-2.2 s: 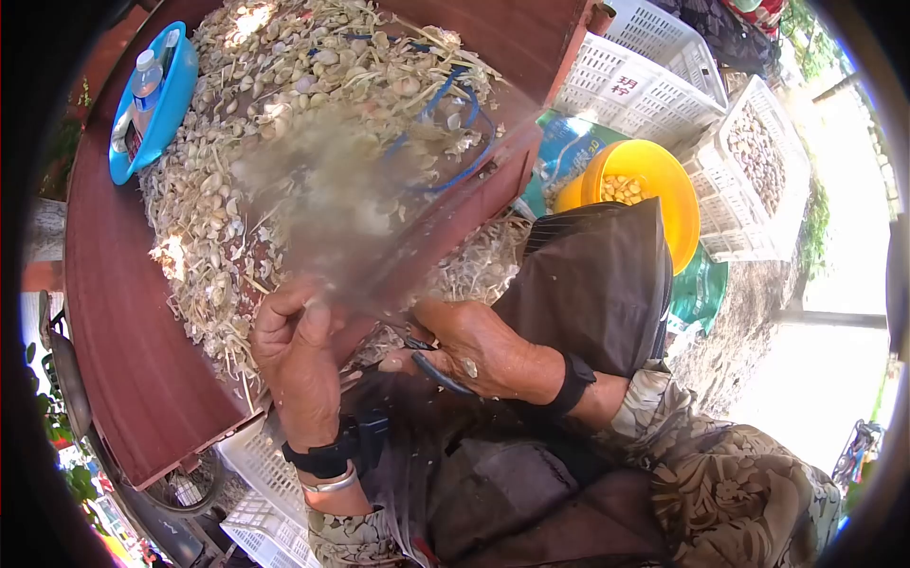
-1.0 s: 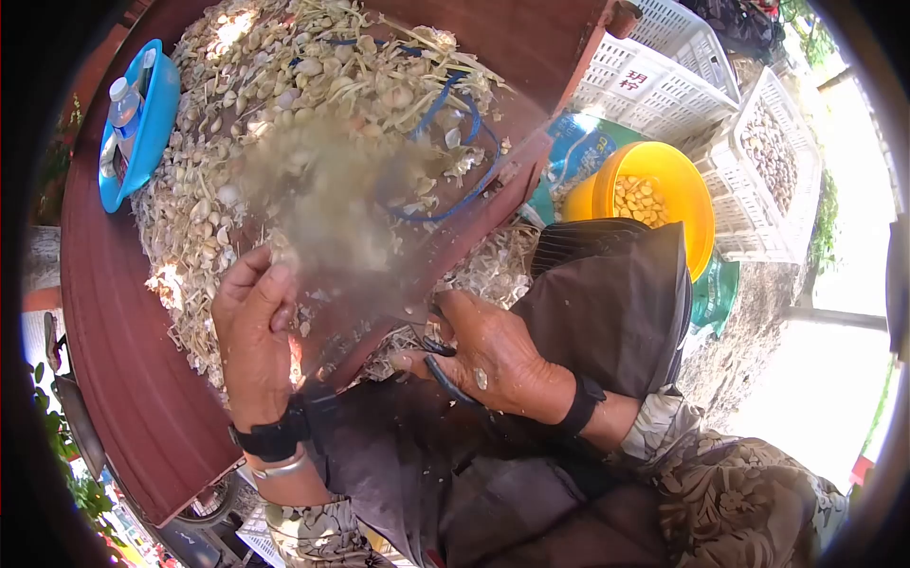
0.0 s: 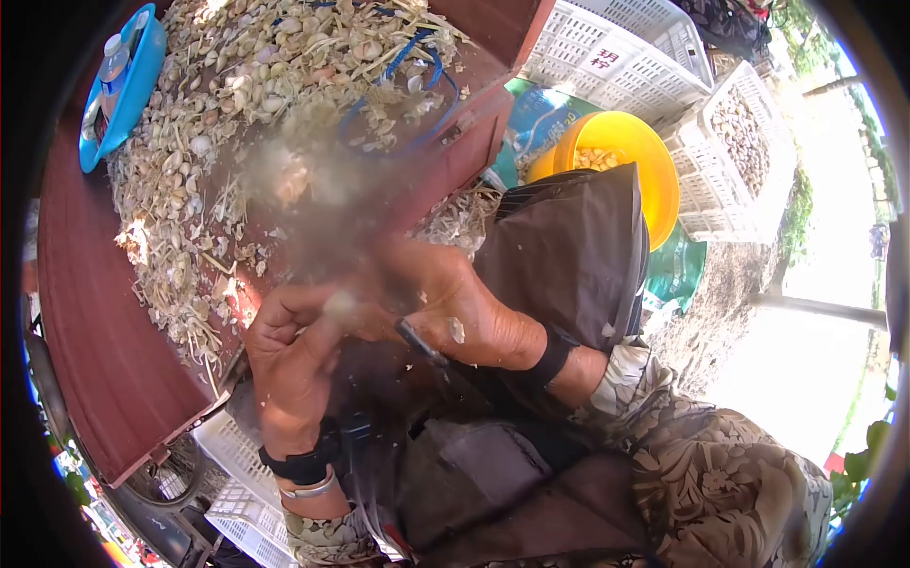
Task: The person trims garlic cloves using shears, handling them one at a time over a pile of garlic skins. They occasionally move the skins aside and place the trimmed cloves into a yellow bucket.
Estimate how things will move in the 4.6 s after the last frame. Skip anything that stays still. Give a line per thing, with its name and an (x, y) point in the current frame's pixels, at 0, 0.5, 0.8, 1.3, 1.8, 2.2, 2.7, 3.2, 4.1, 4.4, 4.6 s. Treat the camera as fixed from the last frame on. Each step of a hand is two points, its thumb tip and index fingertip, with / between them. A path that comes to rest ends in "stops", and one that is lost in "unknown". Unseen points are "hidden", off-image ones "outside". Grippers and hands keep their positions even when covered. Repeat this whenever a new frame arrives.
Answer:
large dark metal shears: (373, 291) (369, 277) (374, 268) (358, 240) (252, 219) (298, 205) (327, 173) (306, 205) (349, 109) (345, 123) (331, 174)
pale garlic clove: (340, 305) (353, 336) (350, 324) hidden hidden hidden hidden hidden hidden hidden hidden
small garlic clove: hidden hidden hidden hidden hidden hidden (191, 157) (203, 212) hidden hidden hidden
garlic clove with stem: hidden hidden hidden hidden hidden hidden hidden hidden hidden (220, 140) (212, 166)
left hand: (335, 316)/(333, 294) (333, 336)/(343, 305) (358, 330)/(352, 292) (212, 490)/(194, 468) (236, 143)/(238, 131) (276, 105)/(268, 105) (188, 153)/(189, 144) (188, 221)/(189, 202) (253, 138)/(250, 136) (221, 135)/(225, 128) (201, 162)/(208, 148)
right hand: (354, 320)/(371, 275) (364, 331)/(378, 321) (365, 318)/(377, 318) (360, 300)/(371, 303) (279, 255)/(294, 235) (327, 235)/(337, 214) (326, 206)/(353, 185) (323, 246)/(347, 187) (339, 128)/(353, 186) (332, 132)/(375, 194) (319, 205)/(367, 200)

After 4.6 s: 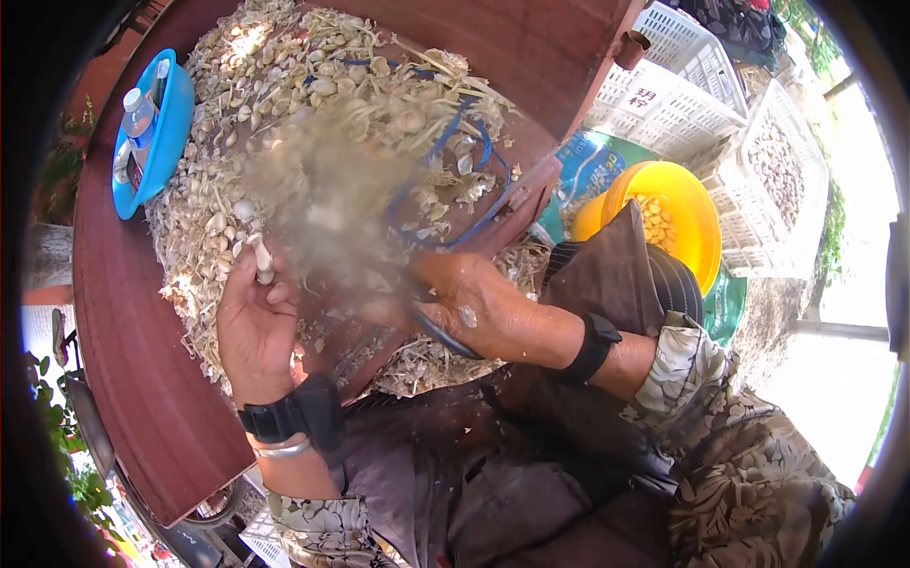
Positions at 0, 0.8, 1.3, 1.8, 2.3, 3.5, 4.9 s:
large dark metal shears: (391, 280) (392, 286) (424, 219) (433, 204) (382, 307) (374, 335) (312, 239)
garlic clove with stem: (263, 258) (266, 358) hidden hidden hidden hidden hidden
left hand: (252, 257)/(256, 237) (253, 357)/(257, 328) (248, 448)/(245, 433) (338, 212)/(333, 200) (283, 292)/(271, 264) (345, 165)/(363, 132) (303, 285)/(299, 247)
right hand: (385, 320)/(427, 298) (383, 316)/(430, 343) (400, 247)/(422, 290) (423, 225)/(443, 276) (408, 328)/(422, 295) (414, 376)/(419, 313) (333, 266)/(340, 253)

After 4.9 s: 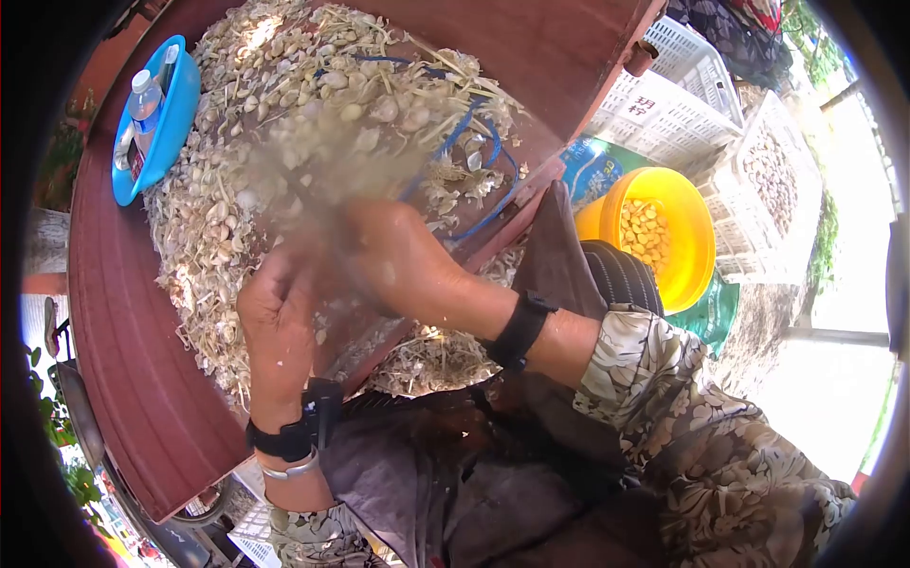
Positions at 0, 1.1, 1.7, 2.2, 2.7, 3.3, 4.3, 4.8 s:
large dark metal shears: (324, 224) (363, 323) (378, 275) (390, 234) (414, 236) (381, 275) (359, 337) (372, 347)
small garlic clove: hidden (286, 306) (264, 530) hidden hidden hidden hidden hidden
white garlic clove: hidden hidden hidden hidden (300, 256) (339, 360) (277, 359) (304, 360)
left hand: (314, 270)/(310, 233) (277, 324)/(268, 305) (259, 526)/(243, 517) (278, 216)/(279, 200) (299, 261)/(302, 233) (353, 364)/(342, 351) (257, 331)/(261, 302) (281, 337)/(283, 313)
right hand: (344, 252)/(352, 240) (388, 353)/(403, 308) (368, 309)/(407, 341) (379, 266)/(424, 308) (385, 266)/(413, 304) (382, 335)/(389, 351) (393, 355)/(399, 306) (406, 367)/(419, 329)

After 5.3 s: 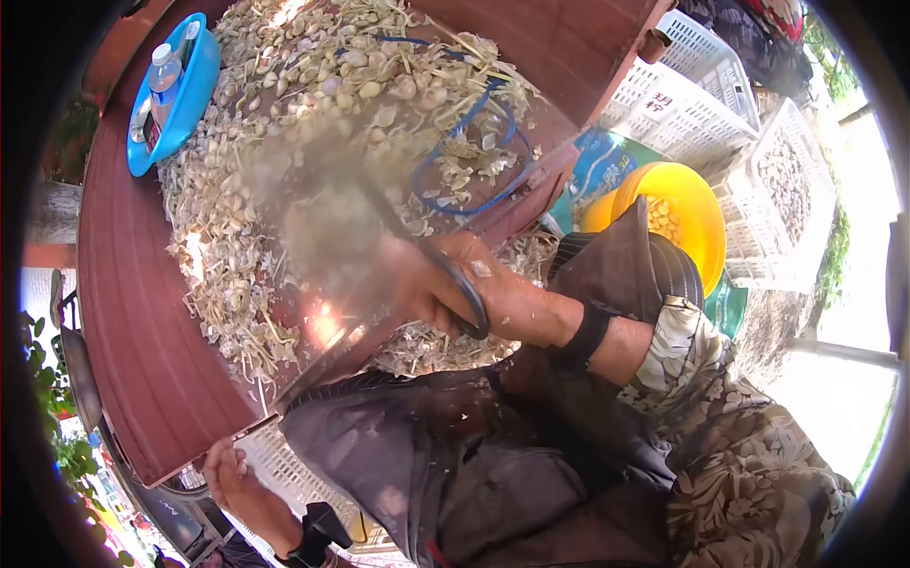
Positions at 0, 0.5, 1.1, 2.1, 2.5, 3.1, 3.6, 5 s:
large dark metal shears: (401, 231) (395, 226) (410, 230) (387, 298) (415, 245) (439, 200) (437, 236) (450, 289)
small garlic clove: hidden hidden hidden (303, 265) (253, 417) hidden hidden hidden
left hand: (228, 455)/(224, 443) (272, 214)/(275, 204) (297, 228)/(302, 218) (304, 287)/(302, 263) (233, 436)/(230, 421) (315, 201)/(311, 192) (287, 217)/(285, 202) (554, 180)/(523, 94)
right hand: (396, 251)/(428, 309) (408, 253)/(402, 284) (397, 255)/(446, 294) (407, 337)/(429, 296) (407, 266)/(444, 322) (434, 221)/(456, 279) (422, 266)/(456, 275) (435, 278)/(440, 287)

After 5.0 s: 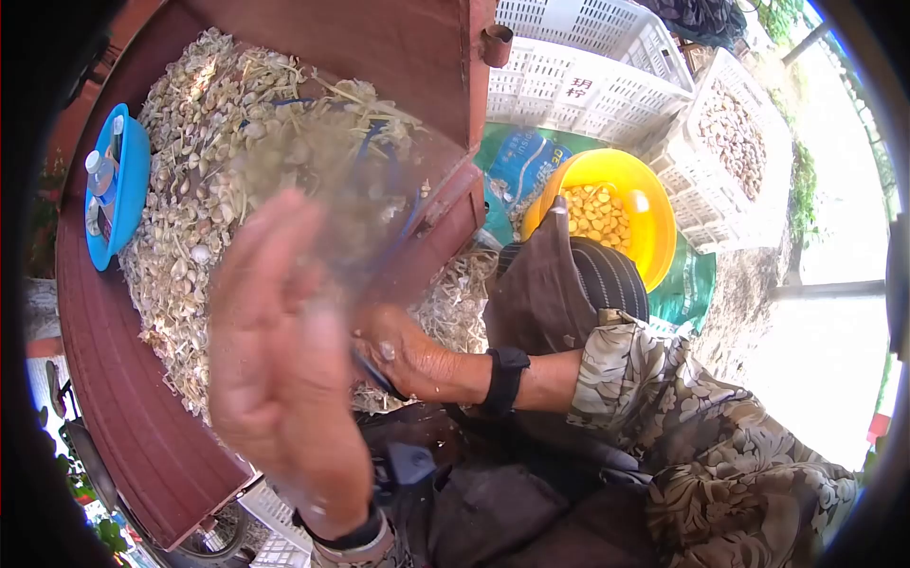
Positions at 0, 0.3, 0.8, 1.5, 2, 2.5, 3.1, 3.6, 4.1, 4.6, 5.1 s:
large dark metal shears: (355, 348) (377, 195) (342, 234) (326, 319) (321, 311) (331, 240) (319, 281) (307, 305) (319, 302) (308, 356) (310, 358)
small garlic clove: hidden hidden (233, 244) (223, 285) (247, 300) hidden hidden hidden hidden hidden hidden
round white garlic bulb: (200, 254) (200, 254) (200, 254) (200, 254) (200, 254) (200, 254) hidden hidden (174, 274) (214, 347) (233, 350)
left hand: (306, 298)/(277, 214) (262, 236)/(259, 214) (234, 251)/(228, 244) (213, 295)/(214, 274) (235, 307)/(237, 298) (252, 201)/(251, 187) (262, 553)/(254, 543) (188, 287)/(187, 270) (164, 284)/(173, 265) (197, 349)/(213, 319) (213, 358)/(235, 330)
right hand: (337, 343)/(349, 346) (359, 195)/(364, 256) (322, 244)/(354, 297) (317, 343)/(351, 306) (311, 337)/(339, 357) (330, 256)/(338, 301) (308, 294)/(345, 347) (295, 332)/(335, 347) (301, 331)/(342, 332) (320, 376)/(344, 334) (342, 374)/(342, 333)

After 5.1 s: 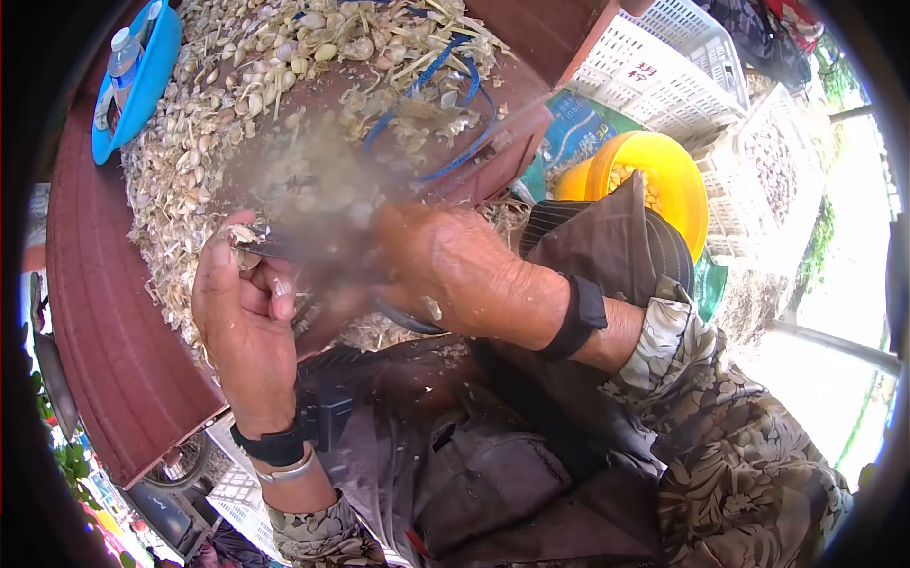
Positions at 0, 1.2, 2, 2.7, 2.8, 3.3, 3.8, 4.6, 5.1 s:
large dark metal shears: (341, 266) (336, 267) (346, 188) (331, 209) (325, 213) (333, 210) (351, 186) (339, 215) (334, 322)
left hand: (217, 246)/(251, 216) (219, 227)/(241, 227) (209, 482)/(207, 458) (237, 484)/(241, 477) (237, 482)/(241, 474) (247, 470)/(245, 464) (240, 474)/(241, 470) (178, 249)/(175, 236) (203, 335)/(207, 301)
right hand: (377, 292)/(388, 241) (327, 298)/(375, 301) (323, 192)/(360, 277) (305, 221)/(343, 272) (309, 218)/(338, 275) (320, 214)/(345, 270) (339, 200)/(360, 264) (326, 261)/(363, 283) (333, 357)/(357, 292)

